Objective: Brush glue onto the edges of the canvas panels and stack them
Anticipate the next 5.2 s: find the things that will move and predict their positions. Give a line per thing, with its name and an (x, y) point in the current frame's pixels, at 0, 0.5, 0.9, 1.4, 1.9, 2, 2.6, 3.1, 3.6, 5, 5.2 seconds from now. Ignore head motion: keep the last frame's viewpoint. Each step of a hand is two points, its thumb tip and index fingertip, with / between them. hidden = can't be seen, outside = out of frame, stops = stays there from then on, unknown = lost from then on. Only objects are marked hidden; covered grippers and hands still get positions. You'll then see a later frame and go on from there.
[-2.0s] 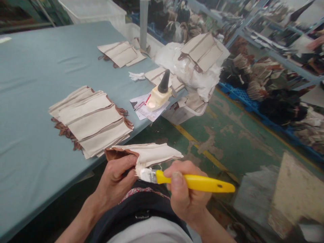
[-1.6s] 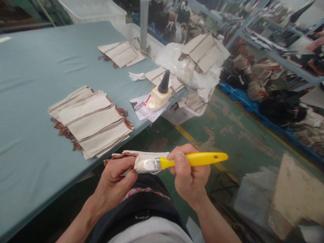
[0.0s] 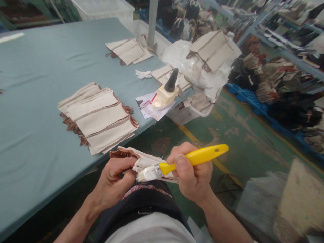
yellow-handled glue brush: (183, 162) (186, 142) (168, 135) (180, 164) (180, 185) (172, 166) (165, 165) (173, 145) (164, 125) hidden hidden
bundle of cream canvas panels with brown trim: (149, 165) (148, 169) (148, 164) (142, 168) (142, 167) (142, 165) (140, 163) (135, 157) (106, 155) outside outside
left hand: (139, 169)/(149, 179) (137, 162)/(144, 170) (139, 162)/(143, 169) (137, 162)/(143, 161) (140, 159)/(142, 154) (140, 157)/(142, 152) (138, 154)/(142, 149) (130, 154)/(129, 147) (89, 159)/(97, 149) unknown
right hand: (171, 153)/(165, 164) (183, 135)/(172, 143) (163, 129)/(156, 138) (165, 163)/(160, 160) (166, 181)/(159, 171) (163, 173)/(158, 166) (155, 166)/(150, 161) (164, 141)/(159, 135) (150, 120)/(143, 116) unknown

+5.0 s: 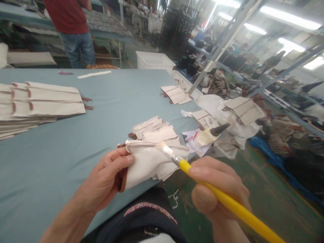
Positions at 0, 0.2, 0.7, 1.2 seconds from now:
yellow-handled glue brush: (210, 188) (169, 178) (206, 137) (199, 148)
bundle of cream canvas panels with brown trim: (147, 162) (139, 156) (141, 144) (143, 142)
left hand: (144, 160)/(143, 159) (143, 154)/(142, 152) (140, 160)/(138, 176) (144, 159)/(148, 178)
right hand: (194, 184)/(183, 171) (158, 172)/(150, 169) (204, 136)/(193, 137) (183, 146)/(181, 152)

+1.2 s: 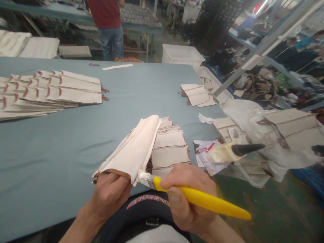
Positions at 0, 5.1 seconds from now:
bundle of cream canvas panels with brown trim: (133, 150) (96, 98)
left hand: (126, 172)/(124, 197) (74, 78)/(72, 78)

